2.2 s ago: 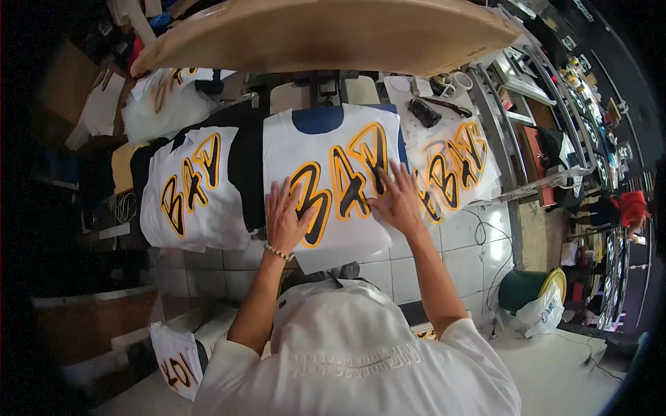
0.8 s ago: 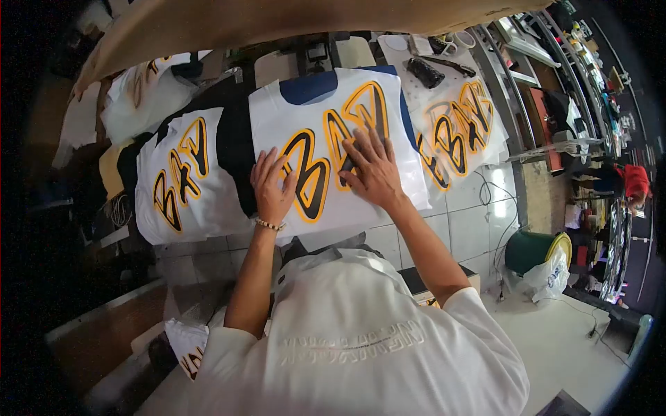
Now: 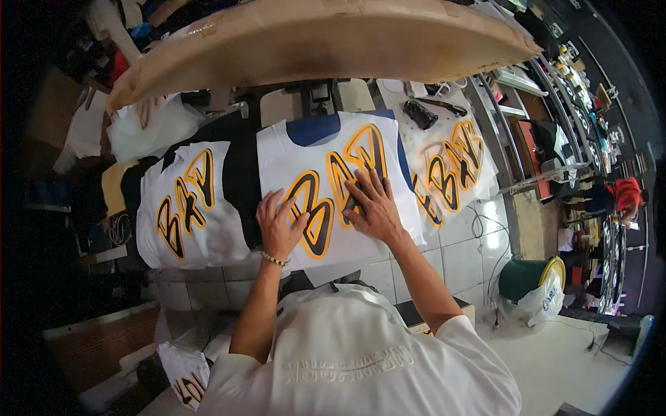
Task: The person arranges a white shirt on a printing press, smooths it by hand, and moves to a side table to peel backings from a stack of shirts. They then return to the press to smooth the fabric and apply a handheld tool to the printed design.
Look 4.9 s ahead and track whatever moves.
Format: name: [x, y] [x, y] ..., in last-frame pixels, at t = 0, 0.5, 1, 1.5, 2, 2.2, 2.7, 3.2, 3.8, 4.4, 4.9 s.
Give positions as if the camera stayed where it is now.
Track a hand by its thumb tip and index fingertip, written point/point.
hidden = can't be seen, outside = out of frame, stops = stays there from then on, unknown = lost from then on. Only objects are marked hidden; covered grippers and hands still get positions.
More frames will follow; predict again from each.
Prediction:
left hand: [304, 212]/[293, 196] [303, 212]/[289, 199] [225, 171]/[219, 167] [195, 136]/[207, 145] [214, 125]/[224, 132] [299, 110]/[319, 126] [356, 95]/[374, 118] [366, 120]/[366, 119] [445, 218]/[439, 217] [418, 366]/[413, 367] [413, 361]/[409, 361]
right hand: [348, 209]/[350, 180] [346, 210]/[348, 180] [343, 210]/[344, 177] [343, 210]/[343, 175] [341, 212]/[345, 174] [341, 212]/[345, 173] [346, 210]/[349, 174] [345, 207]/[349, 185] [379, 359]/[376, 361] [338, 344]/[348, 345] [340, 344]/[348, 346]

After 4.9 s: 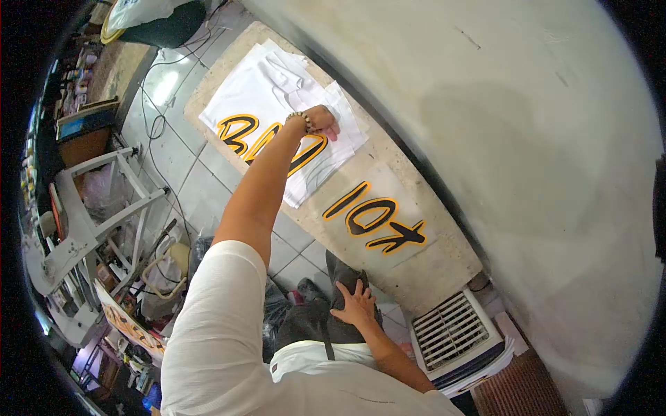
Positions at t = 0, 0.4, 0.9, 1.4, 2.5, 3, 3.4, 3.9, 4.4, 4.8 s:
left hand: [328, 123]/[335, 127] [302, 252]/[301, 247] [220, 412]/[218, 404] outside/[192, 410] [177, 403]/[177, 397] [188, 405]/[187, 407] [190, 408]/[187, 410] [192, 408]/[190, 410] [206, 413]/[203, 414] outside
right hand: [333, 310]/[340, 280] [327, 306]/[331, 282] [211, 370]/[204, 366] [212, 412]/[202, 413] stops

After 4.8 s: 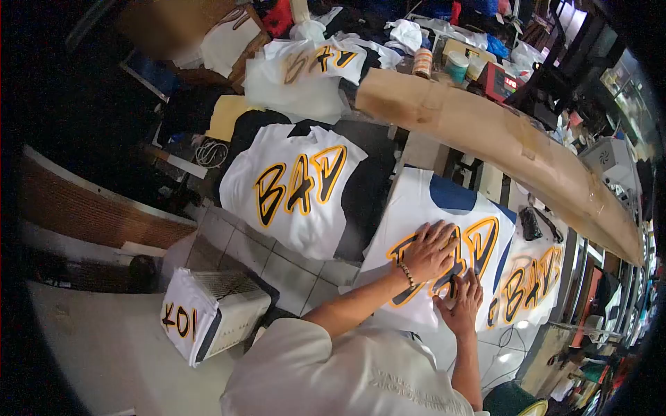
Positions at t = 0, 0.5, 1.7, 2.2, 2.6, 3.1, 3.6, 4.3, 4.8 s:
left hand: [451, 256]/[456, 235] [452, 255]/[458, 236] [497, 214]/[496, 216] [295, 178]/[302, 180] [281, 135]/[300, 148] [283, 130]/[303, 146] [307, 139]/[325, 148] [456, 210]/[455, 216] [433, 266]/[441, 243]

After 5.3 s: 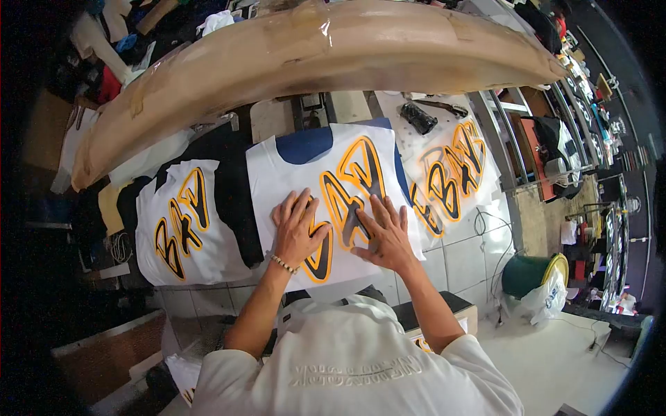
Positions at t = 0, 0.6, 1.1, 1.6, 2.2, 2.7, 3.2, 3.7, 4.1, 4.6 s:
left hand: [327, 225]/[316, 198] [320, 212]/[314, 195] [320, 212]/[317, 190] [301, 162]/[319, 163] [319, 166]/[323, 163] [363, 139]/[368, 137] [351, 119]/[368, 132] [351, 115]/[368, 131] [350, 114]/[369, 131] [361, 124]/[367, 136]
right hand: [357, 250]/[360, 208] [356, 249]/[360, 209] [355, 241]/[360, 205] [355, 239]/[358, 202] [355, 238]/[358, 202] [354, 237]/[359, 195] stops

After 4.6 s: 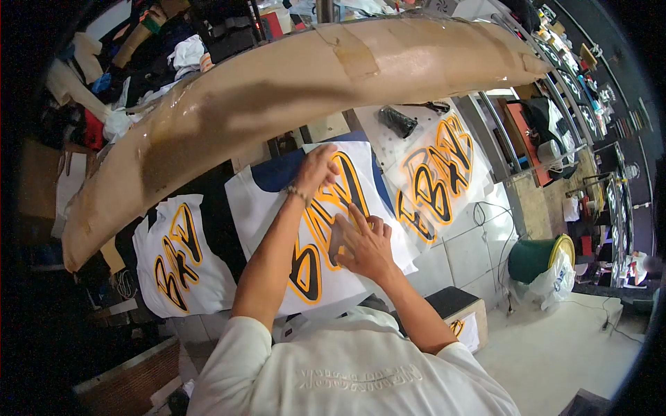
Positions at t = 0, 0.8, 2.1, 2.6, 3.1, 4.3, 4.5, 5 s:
left hand: [332, 142]/[341, 152] [321, 244]/[316, 218] [204, 249]/[193, 239] [306, 247]/[298, 226] stops
right hand: [342, 257]/[341, 214] [342, 258]/[344, 217] [339, 258]/[343, 216] [342, 257]/[345, 215] [345, 255]/[350, 214] [360, 211]/[373, 180] stops

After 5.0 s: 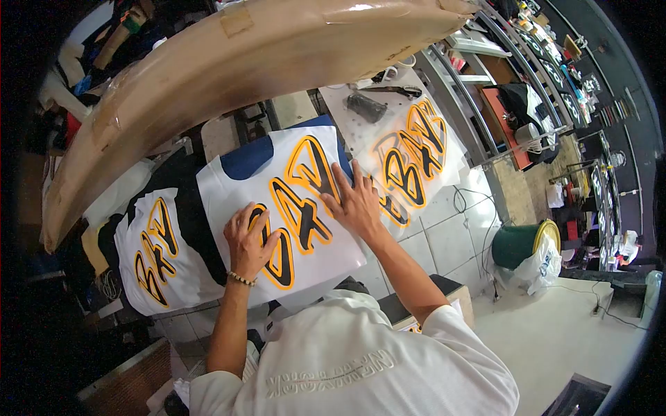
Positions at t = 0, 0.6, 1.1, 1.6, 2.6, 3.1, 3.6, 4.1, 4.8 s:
left hand: [275, 233]/[266, 210] [276, 232]/[266, 211] [275, 233]/[263, 211] [271, 234]/[260, 213] [273, 233]/[263, 210] [267, 215]/[258, 198] [302, 158]/[305, 146] [291, 117]/[311, 131] [307, 141]/[299, 132]
right hand: [325, 193]/[337, 162] [325, 194]/[335, 163] [323, 193]/[333, 163] [322, 193]/[330, 163] [323, 205]/[322, 184] [310, 219]/[310, 189] [310, 215]/[309, 182] [309, 213]/[311, 185] [301, 223]/[305, 178]

